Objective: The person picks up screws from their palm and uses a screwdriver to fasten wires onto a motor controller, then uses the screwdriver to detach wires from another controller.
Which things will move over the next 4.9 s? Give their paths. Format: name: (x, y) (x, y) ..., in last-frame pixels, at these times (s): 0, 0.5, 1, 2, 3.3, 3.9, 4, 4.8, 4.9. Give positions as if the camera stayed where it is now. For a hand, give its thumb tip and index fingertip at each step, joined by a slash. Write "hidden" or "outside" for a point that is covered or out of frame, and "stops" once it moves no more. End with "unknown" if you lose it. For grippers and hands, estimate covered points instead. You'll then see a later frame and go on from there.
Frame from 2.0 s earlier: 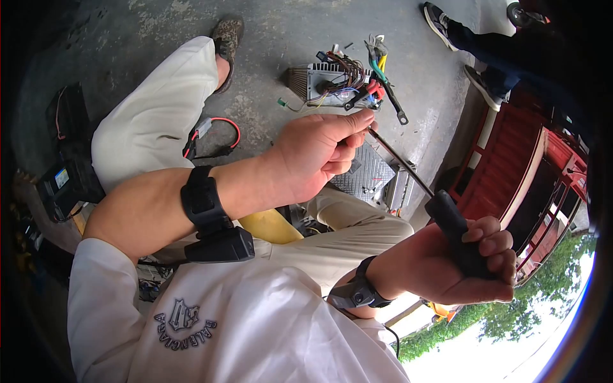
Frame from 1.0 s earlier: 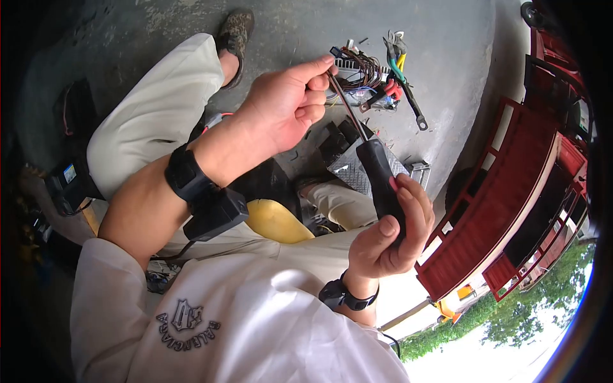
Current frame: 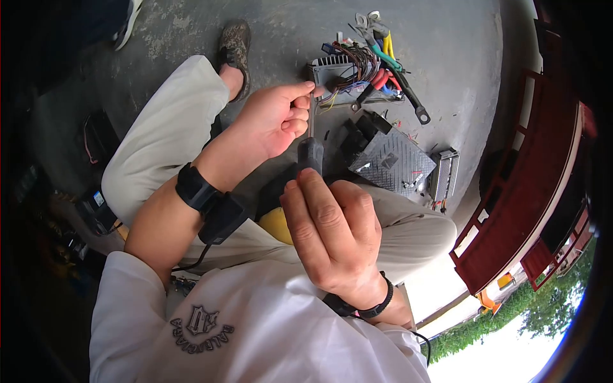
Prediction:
black and red handled screwdriver: (310, 153) (302, 153) (301, 146) (339, 104) (338, 105) (362, 105) (350, 105) (357, 103) (356, 104)
left hand: (312, 82)/(321, 91) (315, 88)/(325, 97) (319, 84)/(302, 99) (301, 88)/(313, 96) (332, 69)/(354, 117) (346, 77)/(379, 135) (342, 73)/(380, 132) (348, 74)/(378, 132) (346, 73)/(374, 137)
right hand: (305, 198)/(301, 184) (293, 214)/(285, 186) (290, 210)/(282, 176) (356, 135)/(353, 104) (352, 141)/(338, 75) (377, 140)/(390, 89) (350, 130)/(362, 76) (364, 136)/(361, 78) (363, 137)/(365, 80)

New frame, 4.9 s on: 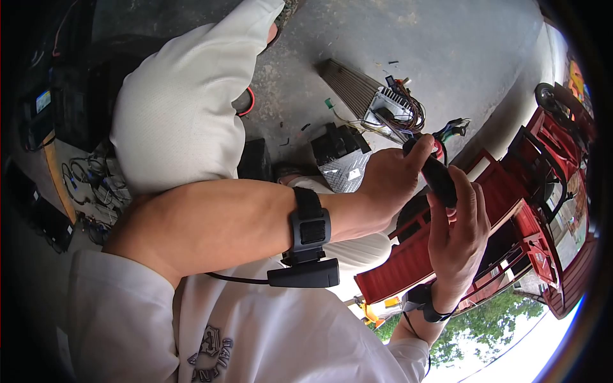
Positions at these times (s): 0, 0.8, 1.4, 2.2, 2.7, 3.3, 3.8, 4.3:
black and red handled screwdriver: (429, 166) (429, 146) (424, 149) (419, 154) stops
left hand: (429, 138)/(416, 184) (414, 153)/(418, 165) (415, 157)/(415, 173) (424, 154)/(424, 183) (439, 148)/(417, 181) (439, 146)/(420, 178) (439, 151)/(427, 183) (438, 151)/(427, 185)
right hand: (431, 193)/(455, 167) (449, 172)/(466, 151) (435, 180)/(457, 159) (429, 192)/(448, 169) (437, 194)/(456, 168) (439, 194)/(459, 165) (443, 193)/(459, 174) (435, 194)/(453, 173)

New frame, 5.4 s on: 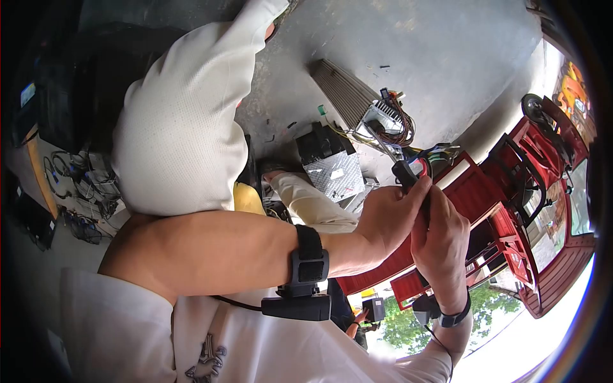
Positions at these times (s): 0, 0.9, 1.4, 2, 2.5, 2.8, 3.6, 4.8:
black and red handled screwdriver: (405, 174) (407, 171) (399, 177) (404, 174) (405, 171) (408, 177) (409, 196) (423, 179)
left hand: (428, 179)/(418, 213) (421, 170)/(412, 209) (415, 183)/(401, 220) (421, 170)/(413, 207) (419, 169)/(407, 212) (399, 139)/(390, 150) (359, 116)/(369, 92) (370, 110)/(375, 94)
right hand: (415, 204)/(429, 190) (417, 206)/(433, 183) (404, 211)/(415, 202) (411, 207)/(431, 188) (413, 205)/(433, 187) (412, 203)/(431, 188) (410, 213)/(425, 217) (424, 200)/(439, 195)

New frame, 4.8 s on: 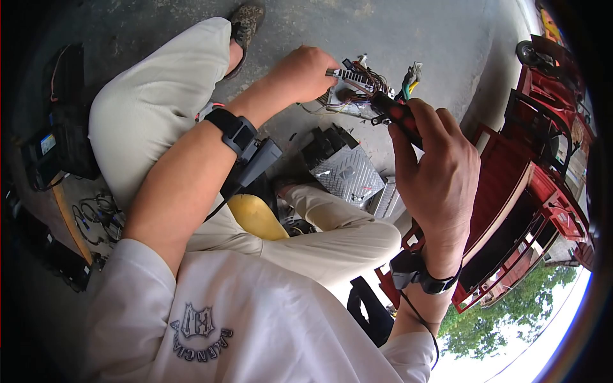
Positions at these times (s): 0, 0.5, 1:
right hand: (400, 129)/(414, 115) (398, 125)/(412, 107) (400, 125)/(410, 100)

